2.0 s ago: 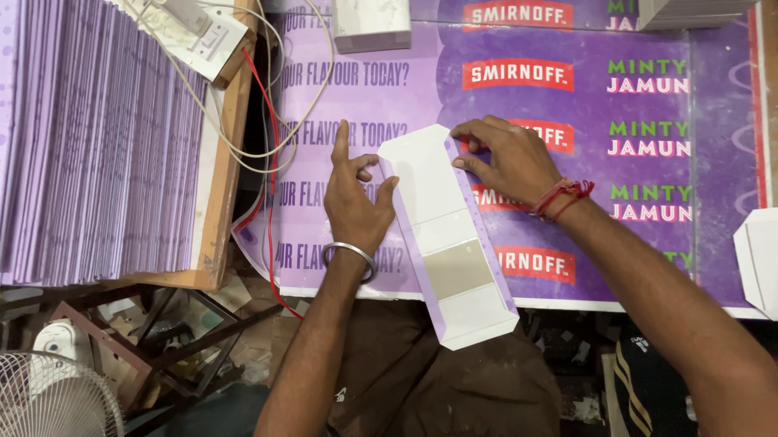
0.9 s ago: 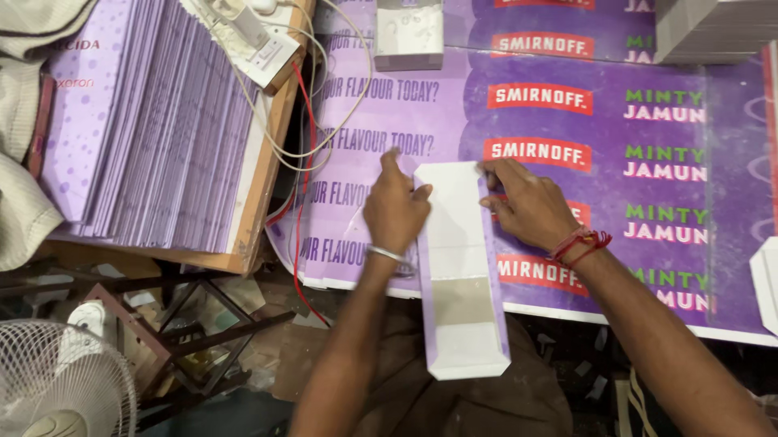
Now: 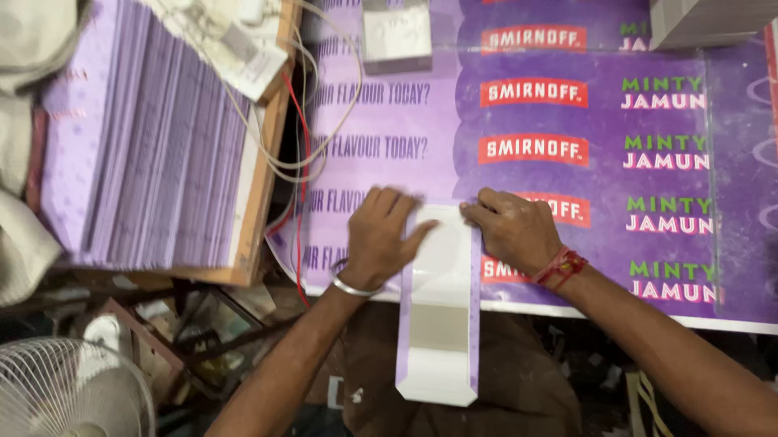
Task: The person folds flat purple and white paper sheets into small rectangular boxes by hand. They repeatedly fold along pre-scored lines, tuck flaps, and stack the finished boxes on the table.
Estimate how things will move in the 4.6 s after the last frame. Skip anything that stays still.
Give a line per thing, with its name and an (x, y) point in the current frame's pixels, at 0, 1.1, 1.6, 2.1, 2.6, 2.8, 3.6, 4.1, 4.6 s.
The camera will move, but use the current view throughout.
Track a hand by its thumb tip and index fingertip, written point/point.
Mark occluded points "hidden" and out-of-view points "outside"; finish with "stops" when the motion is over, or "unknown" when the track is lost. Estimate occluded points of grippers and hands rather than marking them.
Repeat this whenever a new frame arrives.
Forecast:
purple and white box sheet with grey panel: (440, 297) (474, 228) (462, 247) (458, 243) (468, 264) (469, 264) (475, 268) stops
left hand: (439, 225)/(421, 201) (483, 247)/(478, 180) (402, 202)/(386, 170) (419, 167)/(400, 164) (430, 223)/(398, 166) (427, 211)/(387, 158) (430, 209)/(430, 181) (475, 227)/(453, 166) (452, 312)/(413, 274)
right hand: (470, 216)/(464, 209) (499, 325)/(497, 316) (491, 210)/(490, 203) (472, 180)/(481, 168) (473, 197)/(489, 172) (473, 198)/(486, 170) (470, 206)/(479, 172) (469, 198)/(472, 188) (470, 198)/(472, 188)

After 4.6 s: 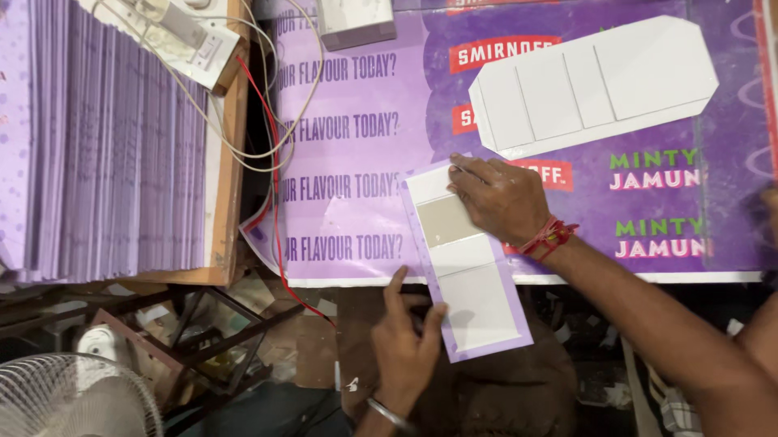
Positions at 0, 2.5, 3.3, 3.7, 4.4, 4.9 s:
purple and white box sheet with white panels: (592, 87) (592, 87) (522, 250) (465, 252) (457, 220) (458, 222)
left hand: (440, 303)/(400, 267) (424, 173)/(410, 149) (461, 269)/(428, 222) (423, 234)/(431, 193) (396, 178)/(399, 178) (503, 221)/(469, 166)
right hand: (454, 186)/(455, 176) outside (477, 335)/(475, 308) (475, 245)/(475, 158) (494, 190)/(496, 171) (506, 200)/(494, 174)

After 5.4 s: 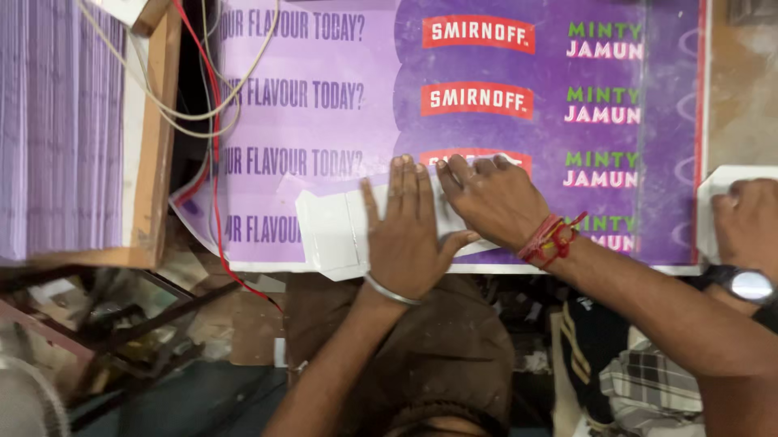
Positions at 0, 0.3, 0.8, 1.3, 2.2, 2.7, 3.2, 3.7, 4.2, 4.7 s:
purple and white box sheet with white panels: (416, 218) (405, 226) (414, 229) (439, 234) (403, 215) (406, 221) (406, 218) (420, 221) (413, 211) (417, 215)
left hand: (473, 233)/(414, 167) (386, 237)/(322, 188) (340, 321)/(282, 312) (356, 255)/(353, 224) (364, 228)/(350, 191) (410, 237)/(358, 184) (415, 254)/(390, 221) (358, 172)/(332, 121) (357, 161)/(319, 98) (362, 156)/(354, 87)
right hand: (461, 196)/(452, 164) (442, 214)/(457, 162) (435, 210)/(433, 192) (524, 186)/(544, 111) (443, 209)/(434, 176) (441, 208)/(432, 179) (446, 225)/(456, 205) (433, 151)/(437, 128) (428, 143)/(434, 111) (430, 141)/(438, 110)

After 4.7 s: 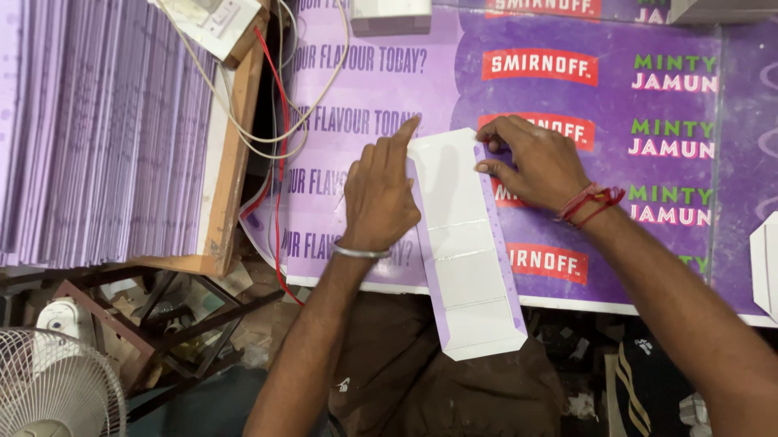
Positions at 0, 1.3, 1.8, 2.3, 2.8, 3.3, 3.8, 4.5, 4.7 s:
purple and white box sheet with white panels: (463, 243) (446, 256) (447, 264) (453, 244) (480, 237) (471, 230) stops
left hand: (409, 181)/(407, 117) (417, 174)/(403, 165) (413, 225)/(371, 183) (385, 296)/(374, 244) (478, 308)/(475, 236) (429, 161)/(405, 166) (422, 175)/(405, 131) (418, 174)/(412, 107) (430, 162)/(404, 107)
right hand: (477, 168)/(487, 138) (458, 179)/(453, 165) (459, 175)/(465, 172) (507, 176)/(518, 166) (454, 426)/(460, 434) (456, 211)/(457, 176) (474, 187)/(494, 153) (482, 165)/(496, 136) (484, 166)/(497, 141)

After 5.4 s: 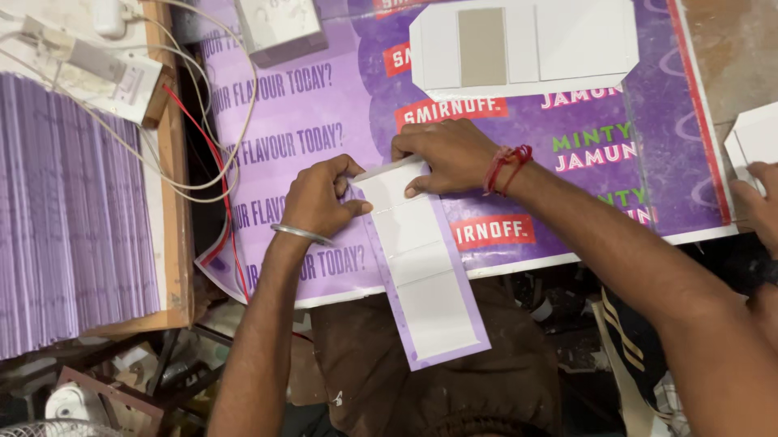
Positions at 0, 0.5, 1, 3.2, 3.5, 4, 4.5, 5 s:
purple and white box sheet with white panels: (421, 261) (422, 273) (420, 271) (385, 196) (385, 196) (385, 196) (391, 222) (379, 267)
left hand: (365, 210)/(356, 179) (415, 215)/(372, 161) (397, 239)/(345, 185) (223, 32)/(236, 25) unknown
right hand: (412, 195)/(409, 165) (404, 185)/(412, 186) (406, 207)/(402, 186) (383, 14)/outside outside outside outside (383, 252)/(354, 219)

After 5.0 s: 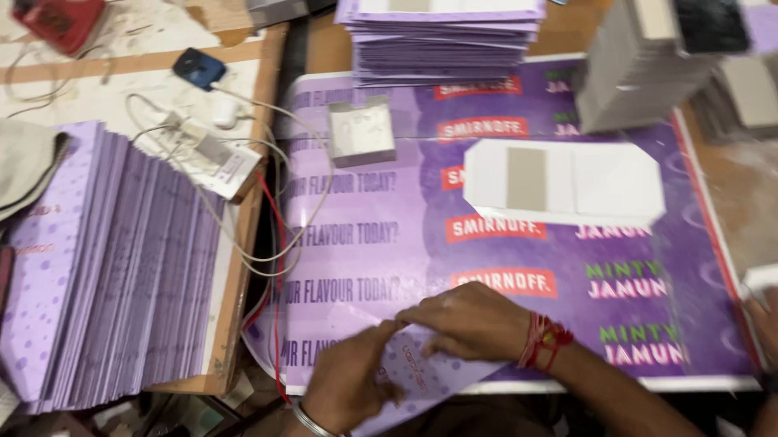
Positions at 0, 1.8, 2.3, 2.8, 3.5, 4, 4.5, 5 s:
purple and white box sheet with grey panel: (563, 183) (563, 183) (563, 183) (563, 183) (521, 362) (460, 350) (461, 299) (460, 309)
left hand: (399, 387)/(398, 326) (397, 255)/(383, 259) (397, 253)/(383, 257) (401, 258)/(385, 257) (455, 326)/(422, 294) (403, 318)/(404, 299) (392, 274)/(397, 255) (483, 285)/(454, 230)

